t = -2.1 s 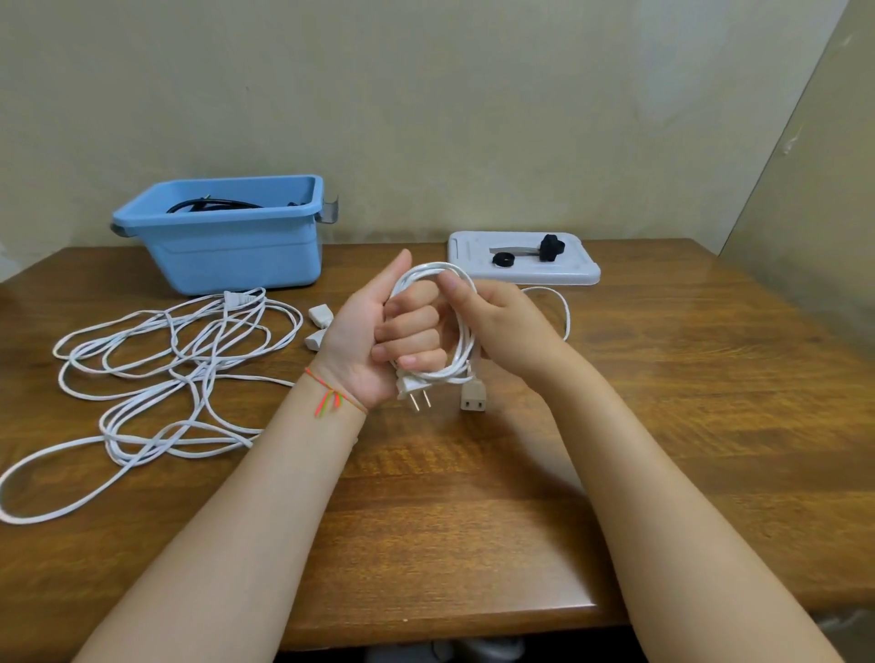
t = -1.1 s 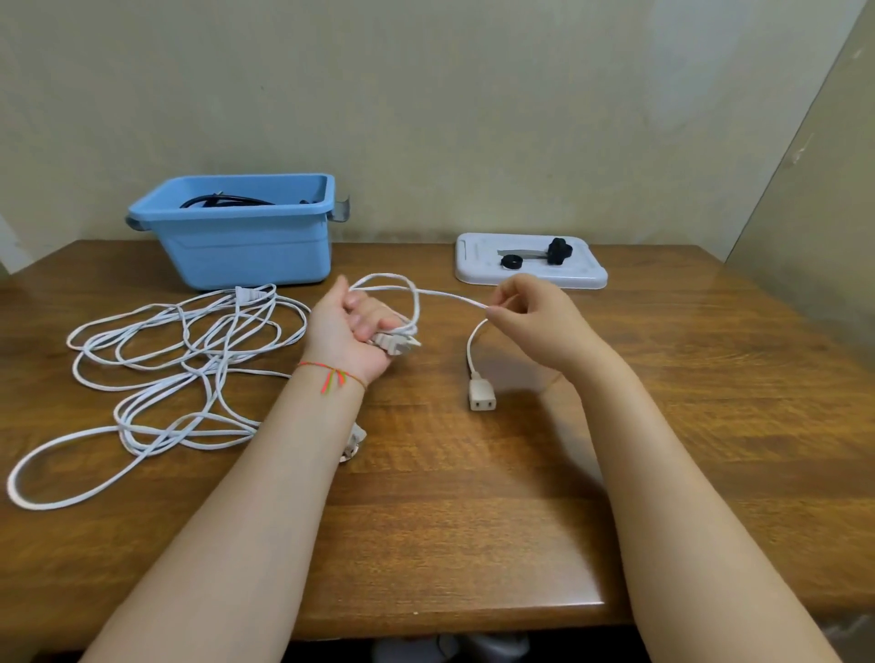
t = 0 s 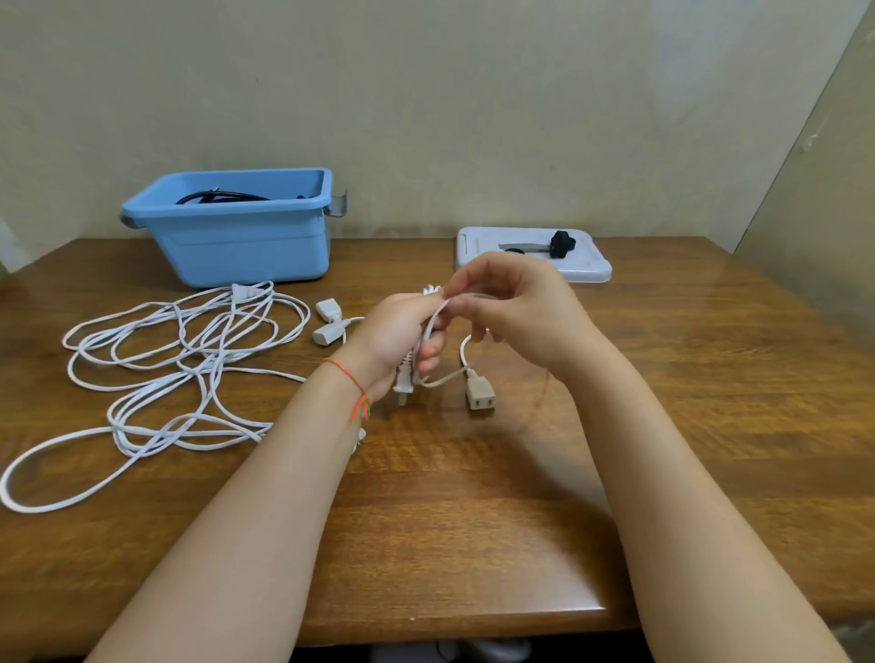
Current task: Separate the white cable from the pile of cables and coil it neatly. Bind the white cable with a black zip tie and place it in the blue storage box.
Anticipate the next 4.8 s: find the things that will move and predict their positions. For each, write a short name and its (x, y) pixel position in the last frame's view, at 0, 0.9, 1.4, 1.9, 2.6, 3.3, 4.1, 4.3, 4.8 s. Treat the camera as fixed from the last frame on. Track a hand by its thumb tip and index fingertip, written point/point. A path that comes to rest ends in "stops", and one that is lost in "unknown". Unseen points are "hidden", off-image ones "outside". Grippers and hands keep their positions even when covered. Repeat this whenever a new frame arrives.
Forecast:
white extension cable: (428, 339) (376, 297) (371, 285) (392, 288) (423, 345) (460, 368) (470, 336) (499, 322) (499, 315)
left hand: (449, 288)/(444, 325) (312, 272)/(329, 294) (319, 264)/(341, 287) (356, 248)/(370, 288) (443, 281)/(451, 312) (472, 301)/(442, 331) (454, 273)/(471, 303) (492, 263)/(494, 279) (490, 273)/(491, 284)
right hand: (457, 304)/(455, 297) (513, 287)/(516, 290) (507, 252)/(516, 253) (509, 266)/(513, 264) (424, 318)/(444, 337) (440, 294)/(445, 333) (494, 274)/(479, 318) (530, 259)/(510, 302) (528, 261)/(522, 252)

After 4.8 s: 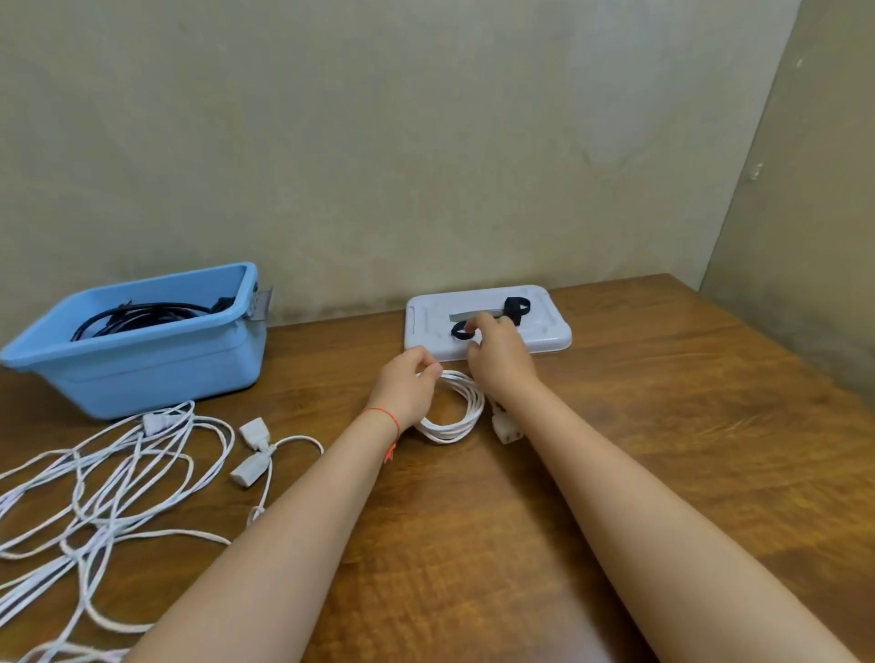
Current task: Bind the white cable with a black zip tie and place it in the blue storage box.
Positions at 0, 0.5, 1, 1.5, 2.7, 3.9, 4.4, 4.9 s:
white extension cable: (450, 407) (448, 416) (432, 493) (415, 491) (408, 505) (406, 508) (411, 513) (401, 509)
black cable tie: (461, 329) (444, 338) (408, 397) (400, 455) (410, 423) (414, 428) (411, 425) (390, 453)
left hand: (435, 361)/(436, 374) (433, 370)/(434, 383) (409, 428)/(411, 448) (386, 421)/(394, 435) (401, 423)/(411, 416) (398, 439)/(408, 431) (409, 433)/(415, 444) (389, 424)/(399, 439)
right hand: (476, 339)/(469, 327) (444, 334)/(453, 340) (415, 404)/(409, 404) (409, 446)/(401, 444) (406, 427)/(412, 402) (407, 434)/(417, 426) (410, 419)/(423, 418) (389, 446)/(396, 438)

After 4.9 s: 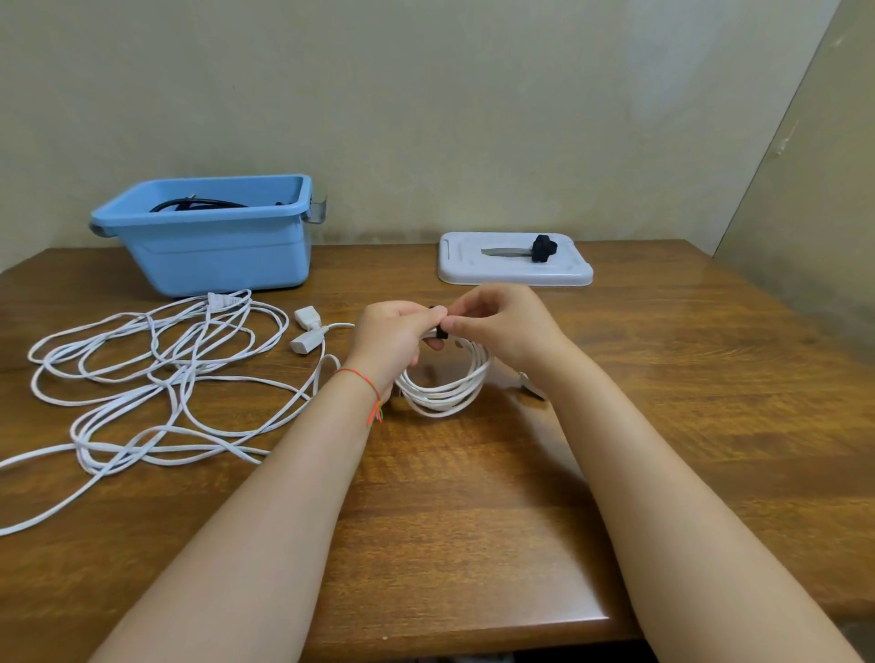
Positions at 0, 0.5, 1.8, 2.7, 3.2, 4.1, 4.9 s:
white extension cable: (443, 379) (449, 374) (460, 369) (432, 379) (425, 379) (441, 375) (439, 368)
black cable tie: (440, 328) (455, 297) (469, 311) hidden hidden (439, 349) (439, 323)
left hand: (441, 305)/(446, 321) (444, 327)/(455, 320) (459, 329)/(459, 315) (433, 324)/(435, 337) (424, 321)/(434, 330) (452, 325)/(452, 322) (434, 306)/(434, 310)
right hand: (442, 318)/(447, 315) (454, 319)/(457, 314) (466, 314)/(467, 324) (444, 324)/(444, 322) (451, 346)/(441, 326) (441, 334)/(441, 344) (424, 339)/(447, 309)

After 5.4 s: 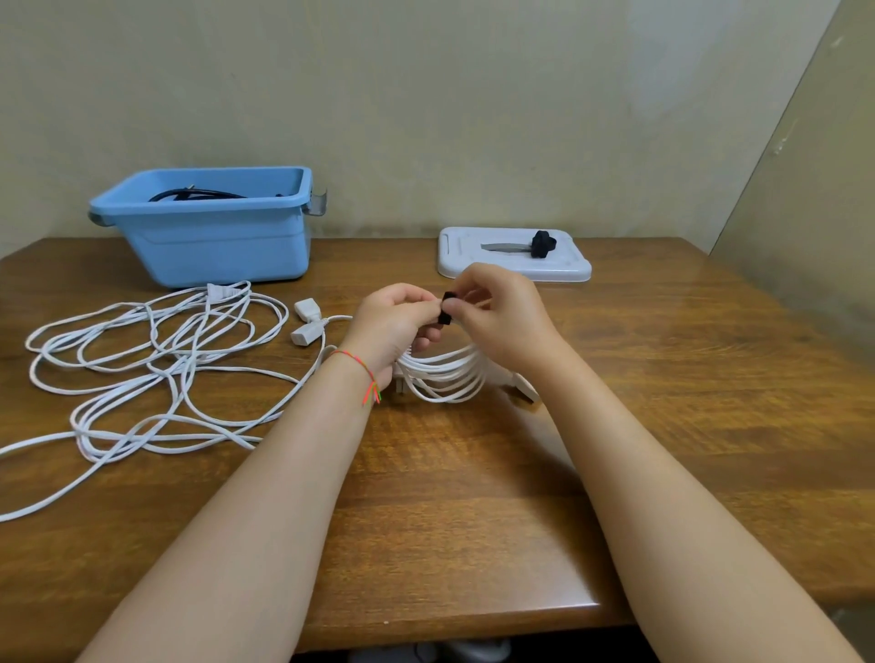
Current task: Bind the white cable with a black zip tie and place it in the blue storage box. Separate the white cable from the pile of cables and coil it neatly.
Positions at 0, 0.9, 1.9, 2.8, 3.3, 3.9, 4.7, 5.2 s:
white extension cable: (443, 366) (442, 298) (222, 94) (237, 167) (267, 181) (263, 183) stops
black cable tie: (447, 308) (453, 243) hidden hidden hidden hidden hidden hidden
white cable with beige socket: (164, 338) (164, 338) (164, 338) (164, 338) (164, 338) (164, 338) (153, 337) (200, 335)
left hand: (437, 306)/(437, 306) (442, 246)/(444, 238) (186, 126)/(201, 144) (210, 150)/(214, 145) (272, 188)/(287, 193) (266, 192)/(289, 196) (341, 331)/(345, 312) (433, 361)/(427, 332)
right hand: (447, 301)/(449, 301) (445, 246)/(450, 246) (260, 114)/(260, 125) (263, 178)/(257, 185) (280, 179)/(296, 175) (293, 186)/(301, 174) (377, 340)/(390, 347) (500, 308)/(490, 305)

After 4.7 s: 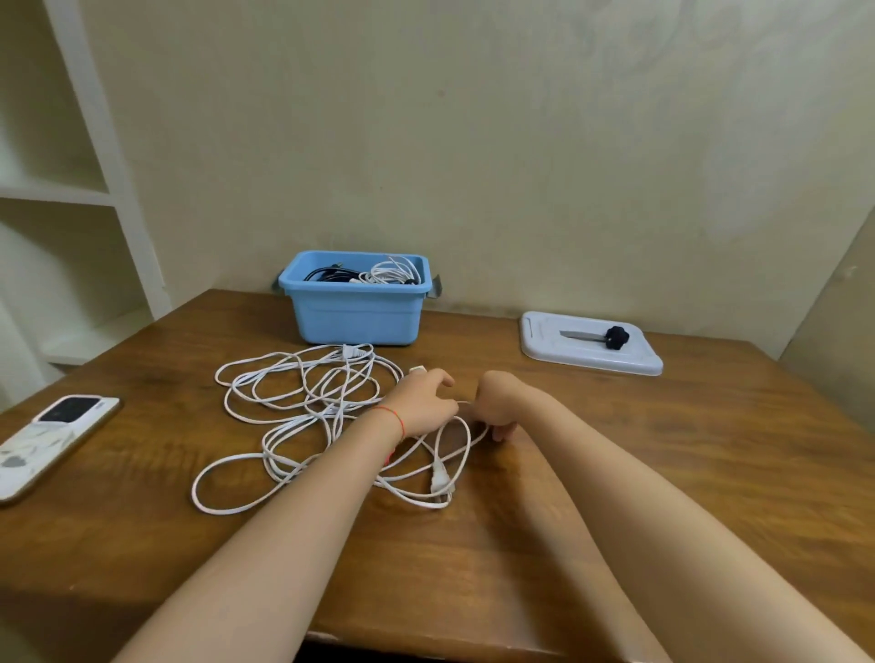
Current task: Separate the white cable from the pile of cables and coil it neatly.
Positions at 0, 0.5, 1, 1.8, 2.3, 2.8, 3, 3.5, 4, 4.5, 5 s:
white cable with white socket: (301, 458) (301, 458) (301, 458) (418, 456) (478, 432) (523, 405) (529, 409) (507, 369) (509, 376) (517, 358) (540, 379)
white cable with beige socket: (312, 385) (352, 390) (358, 401) (348, 400) stops
left hand: (456, 400)/(455, 382) (530, 435)/(523, 409) (474, 425)/(471, 392) (416, 408)/(428, 395) (476, 448)/(459, 456) (553, 408)/(540, 403) (560, 412)/(549, 391) (480, 383)/(464, 413) (517, 371)/(506, 353) (457, 336)/(445, 361) (493, 361)/(472, 388)
right hand: (479, 410)/(490, 417) (588, 397)/(578, 392) (629, 422)/(622, 412) (487, 385)/(472, 394) (604, 380)/(578, 372) (601, 365)/(587, 375) (550, 372)/(542, 396) (619, 373)/(611, 379) (523, 394)/(520, 381) (641, 391)/(648, 366) (651, 390)/(641, 395)

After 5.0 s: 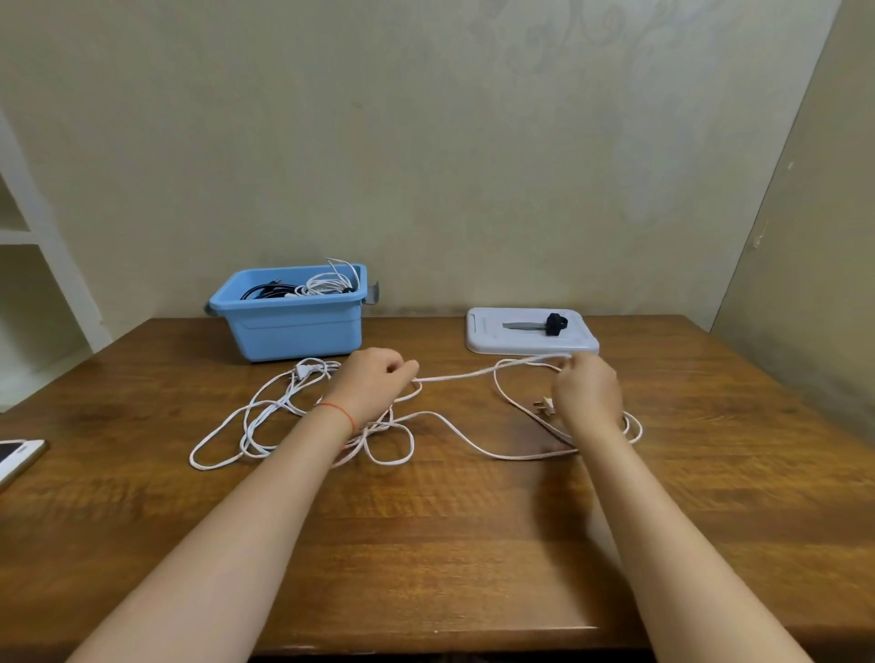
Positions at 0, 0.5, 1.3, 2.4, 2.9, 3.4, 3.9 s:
white cable with white socket: (479, 372) (481, 358) (459, 375) (447, 401) (469, 377) (470, 359) (432, 362)
left hand: (419, 359)/(402, 387) (459, 382)/(448, 387) (445, 365)/(447, 362) (446, 352)/(449, 378) (458, 364)/(462, 407) (459, 381)/(455, 399) (382, 342)/(366, 368)
right hand: (573, 370)/(566, 375) (500, 366)/(493, 372) (451, 370)/(453, 387) (452, 408)/(441, 406) (476, 377)/(485, 386) (483, 350)/(479, 360) (493, 364)/(493, 363)

